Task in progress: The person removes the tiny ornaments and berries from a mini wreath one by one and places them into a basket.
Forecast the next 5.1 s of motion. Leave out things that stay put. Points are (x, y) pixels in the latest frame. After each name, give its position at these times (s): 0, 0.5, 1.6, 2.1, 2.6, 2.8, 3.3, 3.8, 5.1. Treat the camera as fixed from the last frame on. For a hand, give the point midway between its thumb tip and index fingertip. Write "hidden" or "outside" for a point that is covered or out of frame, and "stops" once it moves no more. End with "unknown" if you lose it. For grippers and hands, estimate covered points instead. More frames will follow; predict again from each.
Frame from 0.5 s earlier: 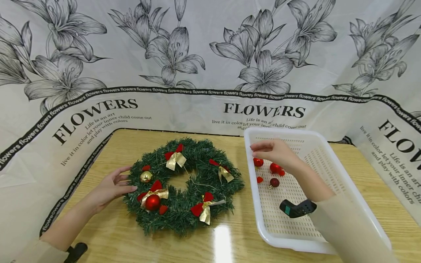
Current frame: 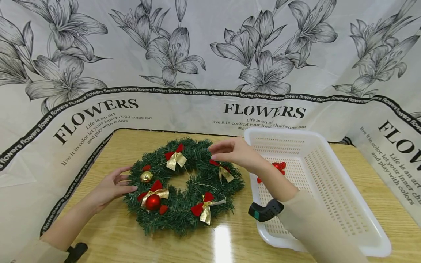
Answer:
small red berry: (163, 209) (163, 209) (163, 209) (162, 209) (163, 205) (165, 202) (165, 192) (168, 182) (205, 165)
right hand: (217, 154) (176, 185) (169, 209) (169, 210) (170, 206) (171, 205) (171, 195) (175, 183) (211, 165)

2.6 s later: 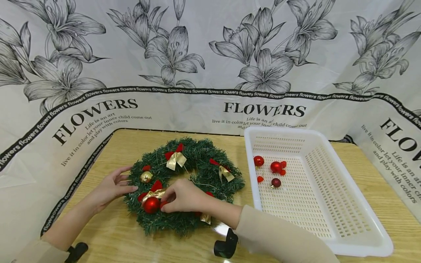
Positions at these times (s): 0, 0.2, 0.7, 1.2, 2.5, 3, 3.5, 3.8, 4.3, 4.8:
small red berry: (163, 205) (164, 202) (165, 192) (168, 182) (205, 164) (228, 156) (249, 154) (258, 151) (272, 146) (280, 146)
right hand: (169, 206) (170, 205) (170, 195) (174, 183) (210, 165) (234, 157) (253, 155) (262, 152) (276, 147) (283, 147)

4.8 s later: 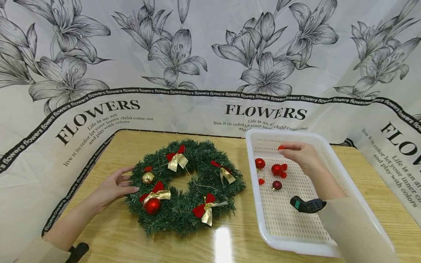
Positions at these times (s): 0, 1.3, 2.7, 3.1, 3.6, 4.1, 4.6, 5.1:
small red berry: (281, 148) (269, 160) hidden (269, 158) stops
right hand: (284, 149) (277, 157) (228, 149) (201, 163) (177, 180) (163, 194) (157, 203) (155, 207)

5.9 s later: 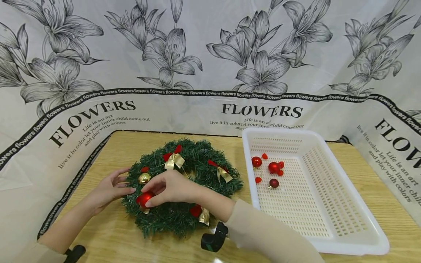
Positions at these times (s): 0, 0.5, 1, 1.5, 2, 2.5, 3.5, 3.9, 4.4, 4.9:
shiny red bauble: (146, 200) (154, 191) (177, 179) (209, 164) (242, 151) (266, 146) (289, 159) (290, 165) stops
right hand: (152, 197) (161, 188) (184, 176) (215, 161) (248, 148) (272, 143) (293, 154) (295, 160) (296, 160) (293, 152)

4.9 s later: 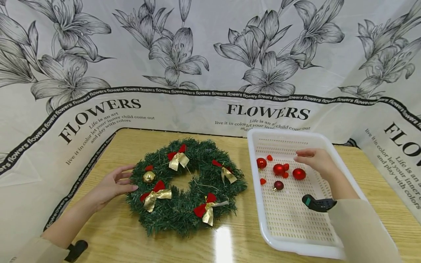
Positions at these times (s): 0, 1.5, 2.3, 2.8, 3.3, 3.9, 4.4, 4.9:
right hand: (299, 154) (244, 133) (206, 138) (185, 147) (171, 156) (159, 167) (150, 176) (151, 176)

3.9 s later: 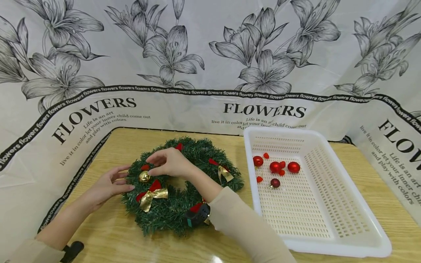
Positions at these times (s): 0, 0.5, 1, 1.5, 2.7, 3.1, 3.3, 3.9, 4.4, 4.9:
gold bauble: (144, 177) (144, 176) (143, 176) (144, 174) (152, 170) (156, 168) (160, 166) (167, 165) (180, 162) (198, 156)
right hand: (155, 167) (146, 176) (147, 176) (148, 172) (157, 170) (163, 168) (166, 167) (173, 165) (186, 161) (203, 156)

